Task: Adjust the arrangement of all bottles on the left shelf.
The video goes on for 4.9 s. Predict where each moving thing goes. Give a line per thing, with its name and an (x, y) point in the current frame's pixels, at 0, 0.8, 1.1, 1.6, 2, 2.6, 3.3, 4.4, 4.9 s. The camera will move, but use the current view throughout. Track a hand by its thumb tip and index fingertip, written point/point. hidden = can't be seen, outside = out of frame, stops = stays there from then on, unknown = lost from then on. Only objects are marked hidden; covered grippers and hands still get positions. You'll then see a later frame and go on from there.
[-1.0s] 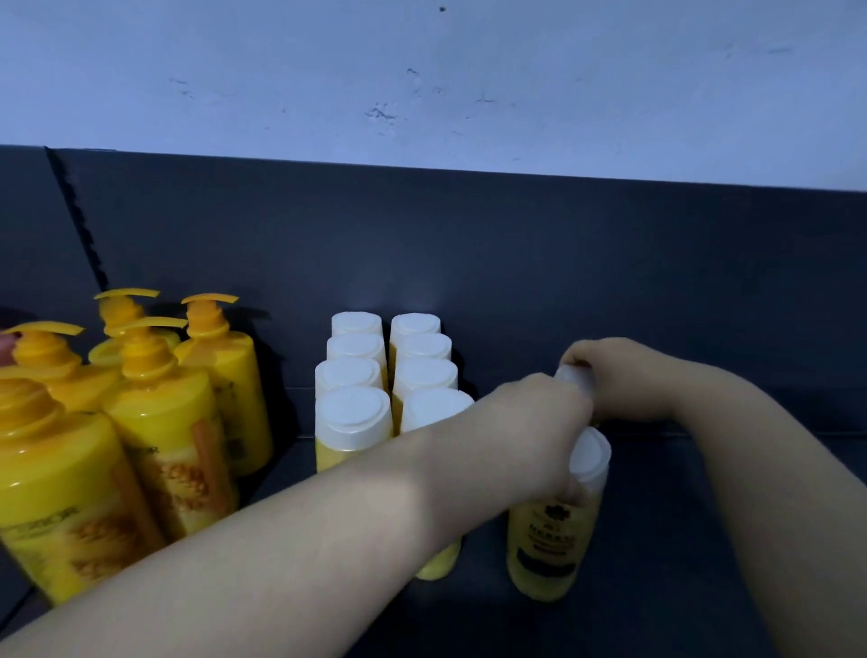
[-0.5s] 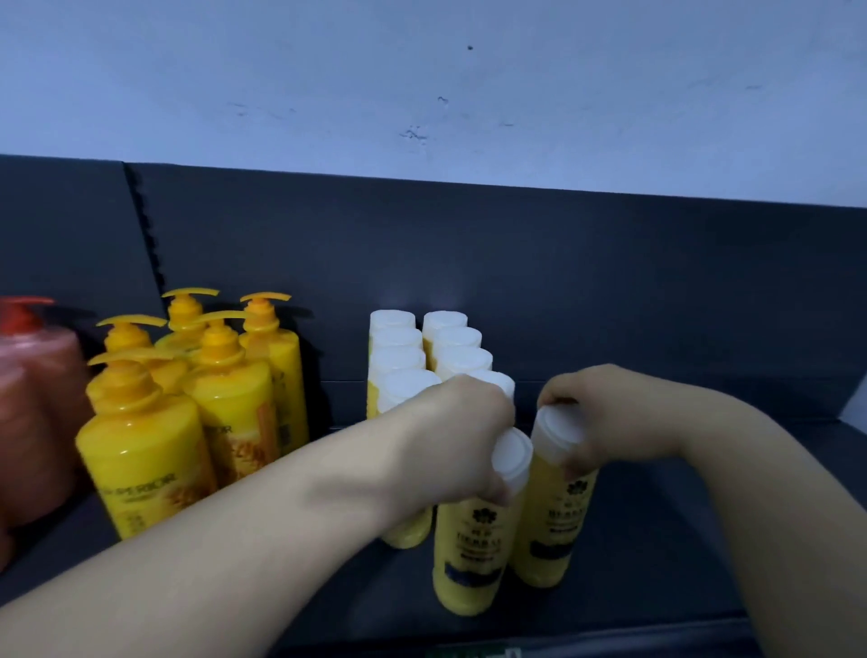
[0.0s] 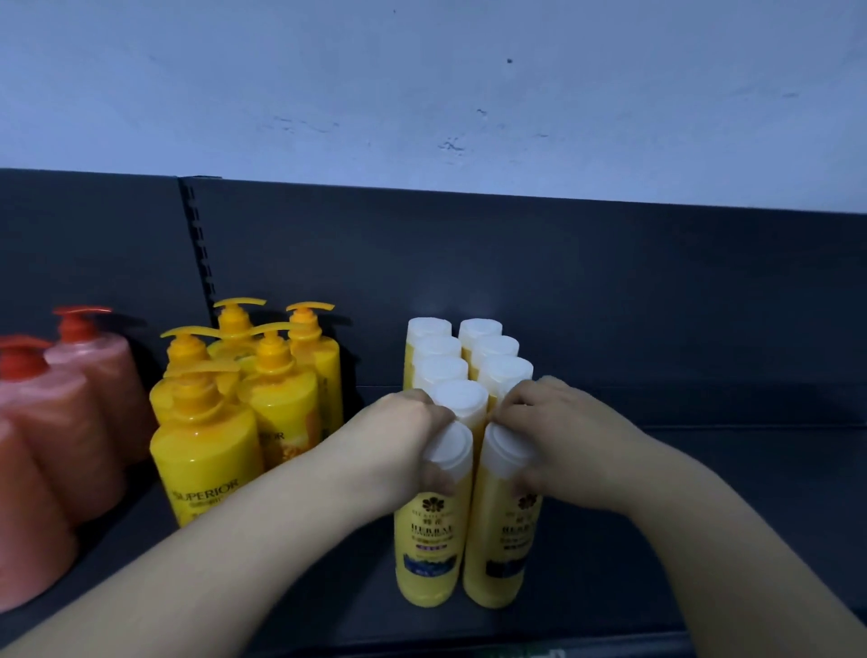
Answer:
yellow herbal bottle with white cap: (504, 520) (518, 512) stops
left hand: (460, 485)/(457, 419) (475, 470)/(457, 428) (477, 430)/(464, 409) (478, 401)/(486, 368) (477, 402)/(480, 372) (480, 400)/(478, 372) (464, 376)/(471, 364) (436, 346)/(429, 345) unknown
right hand: (493, 479)/(474, 418) (507, 457)/(491, 383) (508, 446)/(499, 395) (492, 391)/(493, 363) (485, 394)/(486, 365) (496, 393)/(491, 367) (486, 374)/(481, 347) (501, 341)/(497, 349) (485, 321)/(483, 322)

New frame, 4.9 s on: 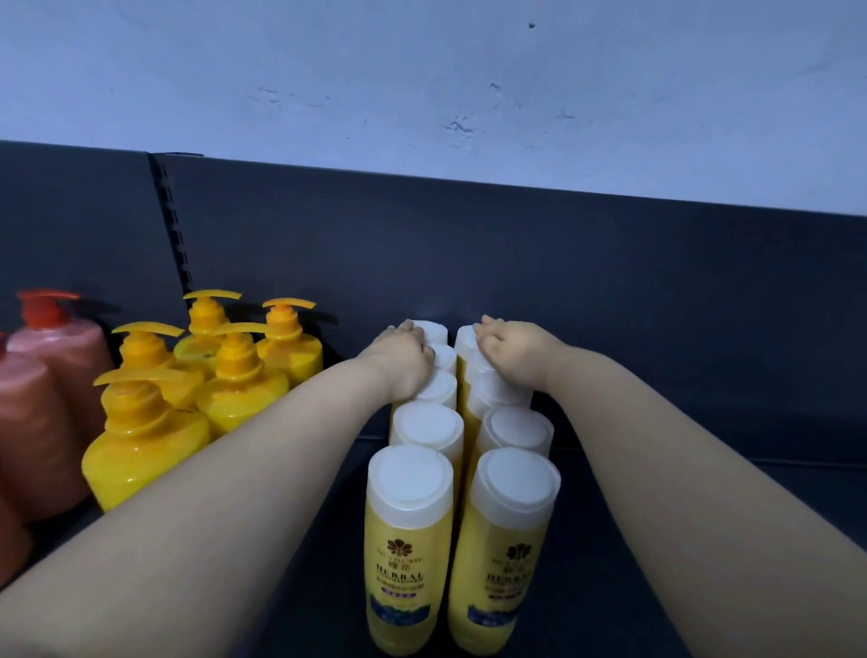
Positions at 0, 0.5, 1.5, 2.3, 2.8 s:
right hand: (483, 330)/(483, 329) (480, 337)/(480, 347) (470, 455)/(462, 385) (495, 428)/(501, 385) (502, 437)/(506, 386)

